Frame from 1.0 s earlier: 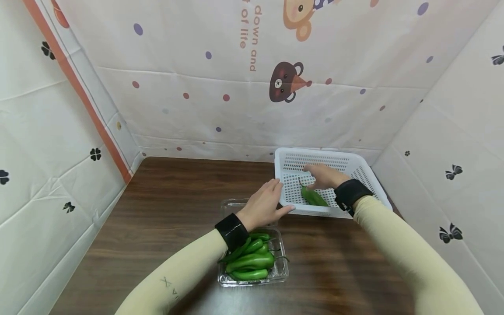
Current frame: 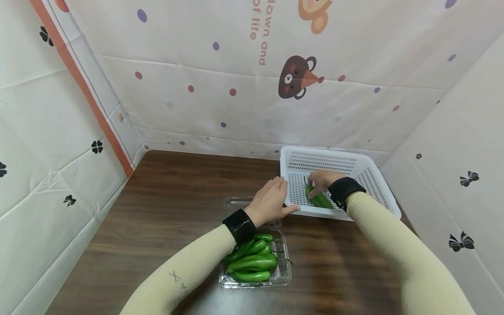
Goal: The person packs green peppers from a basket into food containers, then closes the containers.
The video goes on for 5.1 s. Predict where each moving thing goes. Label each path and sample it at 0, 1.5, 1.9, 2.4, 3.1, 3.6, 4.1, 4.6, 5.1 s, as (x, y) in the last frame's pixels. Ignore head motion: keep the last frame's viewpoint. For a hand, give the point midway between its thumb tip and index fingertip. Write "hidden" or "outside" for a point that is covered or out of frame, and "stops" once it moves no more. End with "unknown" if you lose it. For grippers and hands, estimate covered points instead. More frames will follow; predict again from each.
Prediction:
large green pepper: (319, 199) (320, 192) (317, 185) (312, 176) (310, 168) (306, 172) (297, 185) (291, 194) (281, 204)
left hand: (295, 197) (296, 198) (296, 197) (295, 197) (295, 196) (295, 189) (290, 193) (284, 199) (272, 210)
right hand: (313, 193) (313, 186) (312, 178) (315, 174) (321, 175) (319, 183) (311, 196) (305, 205) (297, 216)

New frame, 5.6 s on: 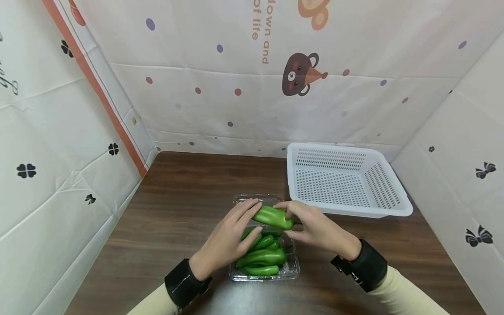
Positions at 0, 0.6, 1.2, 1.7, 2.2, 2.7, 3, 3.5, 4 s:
large green pepper: (272, 217) (266, 241) (264, 262) (263, 265) stops
left hand: (262, 218) (254, 243) (256, 266) (255, 269) (249, 258) (226, 215) (230, 217) stops
right hand: (288, 230) (283, 250) (280, 270) (276, 273) (277, 265) (290, 225) (288, 222) (288, 223) (290, 227)

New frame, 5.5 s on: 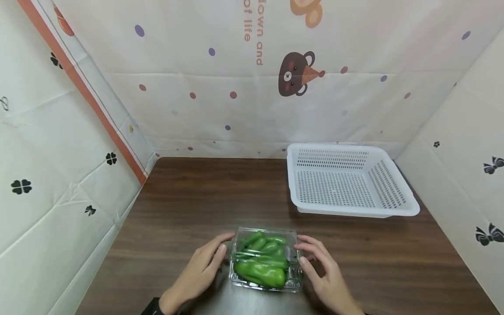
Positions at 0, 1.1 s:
left hand: (231, 243) (236, 263)
right hand: (300, 256) (295, 273)

